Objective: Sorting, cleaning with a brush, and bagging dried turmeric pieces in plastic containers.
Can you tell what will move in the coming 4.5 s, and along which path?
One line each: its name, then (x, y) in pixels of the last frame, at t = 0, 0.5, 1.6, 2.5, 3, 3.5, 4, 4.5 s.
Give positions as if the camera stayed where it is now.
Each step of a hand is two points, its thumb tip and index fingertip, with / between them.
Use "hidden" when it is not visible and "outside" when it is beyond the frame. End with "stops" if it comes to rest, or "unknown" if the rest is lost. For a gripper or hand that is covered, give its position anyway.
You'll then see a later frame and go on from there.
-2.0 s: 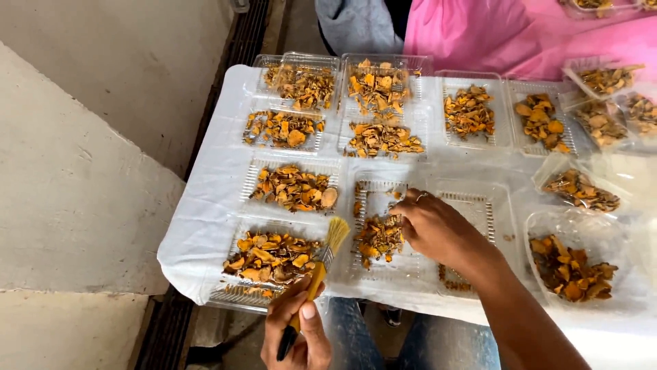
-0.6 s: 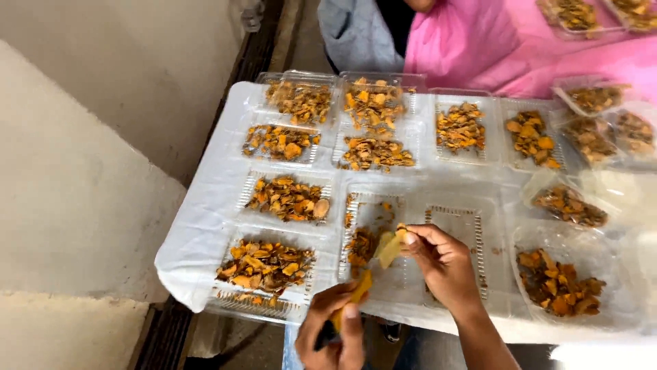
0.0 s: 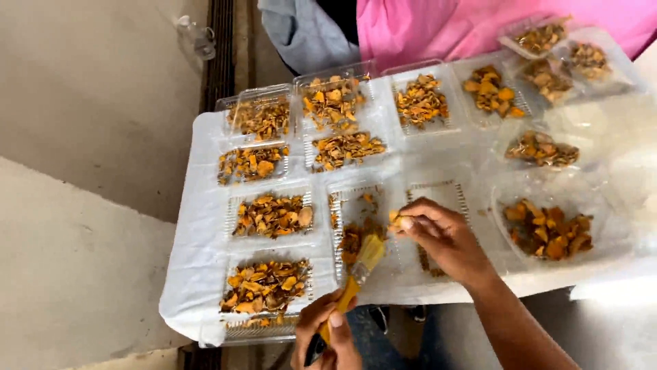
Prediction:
yellow-handled paintbrush: (349, 293) (335, 280) (322, 293) (343, 280) (323, 283) (305, 296) (311, 285) (316, 284)
dried turmeric piece: hidden hidden (371, 216) (391, 213) hidden hidden hidden hidden
left hand: (335, 317)/(335, 304) (326, 310)/(325, 300) (321, 325)/(315, 310) (343, 303)/(338, 291) (321, 309)/(319, 296) (304, 323)/(301, 311) (310, 312)/(306, 299) (313, 311)/(312, 299)
right hand: (406, 227)/(399, 222) (552, 224)/(551, 209) (376, 224)/(374, 218) (405, 221)/(399, 218) (567, 228)/(574, 221) (374, 250)/(370, 226) (379, 239)/(375, 239) (382, 239)/(369, 241)

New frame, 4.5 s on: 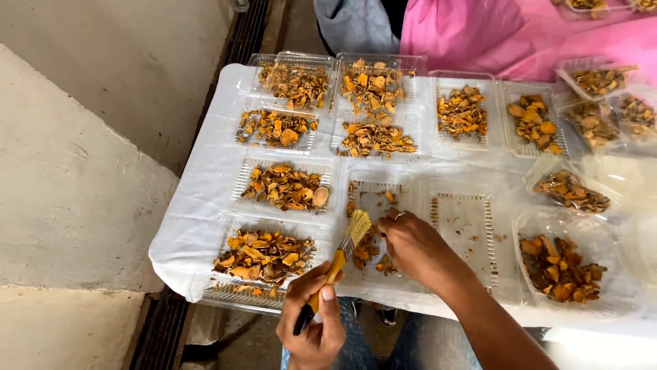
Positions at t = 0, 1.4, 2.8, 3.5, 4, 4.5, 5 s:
yellow-handled paintbrush: (335, 267) (369, 271) (319, 270) (327, 268) (364, 260) (373, 260) (376, 263)
left hand: (328, 293)/(327, 280) (363, 301)/(363, 290) (313, 299)/(311, 288) (320, 294)/(319, 282) (354, 286)/(353, 272) (359, 287)/(357, 273) (359, 293)/(360, 278)
right hand: (397, 239)/(383, 237) (410, 234)/(409, 216) (361, 255)/(371, 214) (380, 230)/(373, 222) (406, 216)/(400, 200) (411, 210)/(408, 193) (414, 218)/(410, 201)

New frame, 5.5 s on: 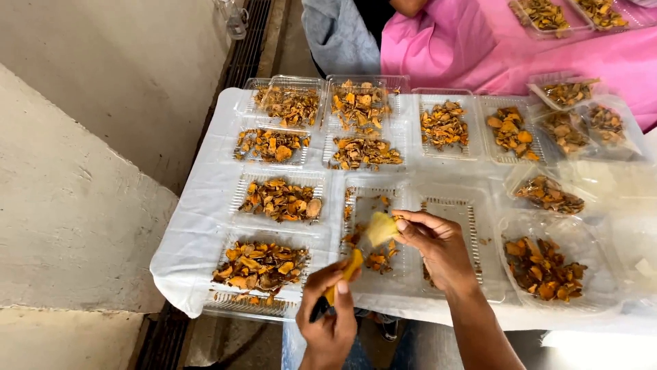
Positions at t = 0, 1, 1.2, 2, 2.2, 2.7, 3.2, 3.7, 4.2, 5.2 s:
yellow-handled paintbrush: (353, 264) (327, 261) (310, 271) (314, 278) (313, 274) (311, 274) (316, 272) (355, 260) (344, 263) (354, 264)
left hand: (343, 290)/(342, 276) (323, 285)/(321, 275) (305, 290)/(303, 283) (307, 289)/(308, 283) (306, 292)/(304, 284) (306, 293)/(302, 282) (311, 293)/(309, 284) (347, 286)/(347, 273) (340, 287)/(339, 273) (350, 289)/(349, 278)
right hand: (403, 226)/(397, 213) (423, 229)/(406, 198) (391, 224)/(374, 190) (379, 265)/(375, 235) (403, 239)/(379, 235) (382, 243)/(370, 240) (383, 237)/(368, 234) (393, 217)/(386, 203) (388, 217)/(383, 207) (395, 217)/(389, 210)

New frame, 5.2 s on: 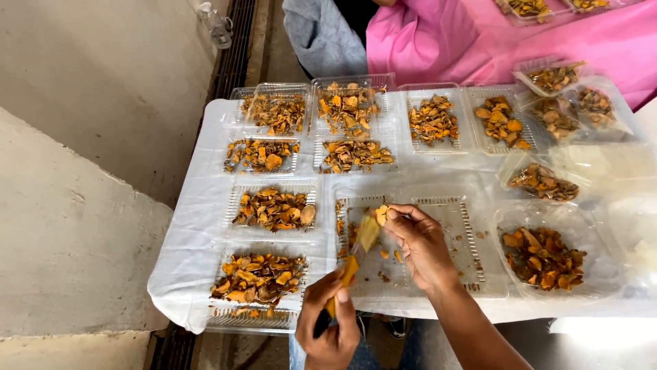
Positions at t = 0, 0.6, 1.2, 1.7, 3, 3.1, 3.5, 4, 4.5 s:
yellow-handled paintbrush: (349, 270) (326, 271) (303, 283) (318, 278) (347, 268) (348, 275) (331, 273) (312, 276) (285, 291)
dried turmeric piece: hidden hidden hidden (356, 230) (383, 228) (384, 225) hidden hidden hidden
left hand: (346, 296)/(345, 284) (324, 294)/(323, 285) (300, 311)/(297, 298) (315, 297)/(316, 290) (344, 297)/(340, 282) (347, 296)/(344, 285) (327, 292)/(324, 283) (309, 301)/(306, 289) (281, 319)/(276, 305)
right hand: (389, 217)/(384, 211) (569, 242)/(567, 229) (349, 248)/(363, 221) (359, 235)/(357, 224) (383, 239)/(377, 218) (384, 240)/(378, 219) (505, 231)/(505, 210) (548, 243)/(552, 246) (351, 238)/(337, 211)

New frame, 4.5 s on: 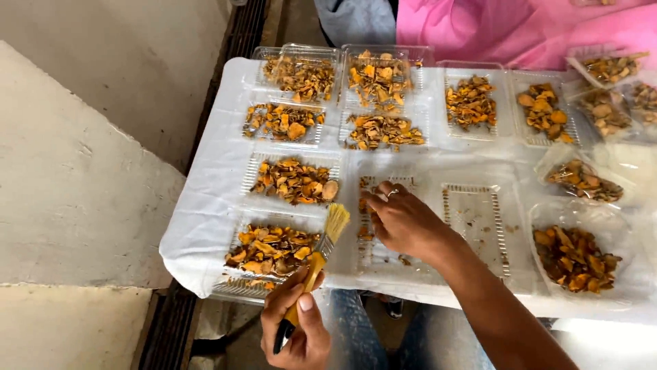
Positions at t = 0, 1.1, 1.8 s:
yellow-handled paintbrush: (314, 271) (330, 265) (378, 257)
dried turmeric piece: hidden (381, 219) (412, 208)
left hand: (310, 300)/(304, 285) (327, 294)/(321, 280) (374, 283)/(370, 268)
right hand: (376, 221)/(362, 191) (394, 223)/(395, 227) (422, 220)/(412, 200)

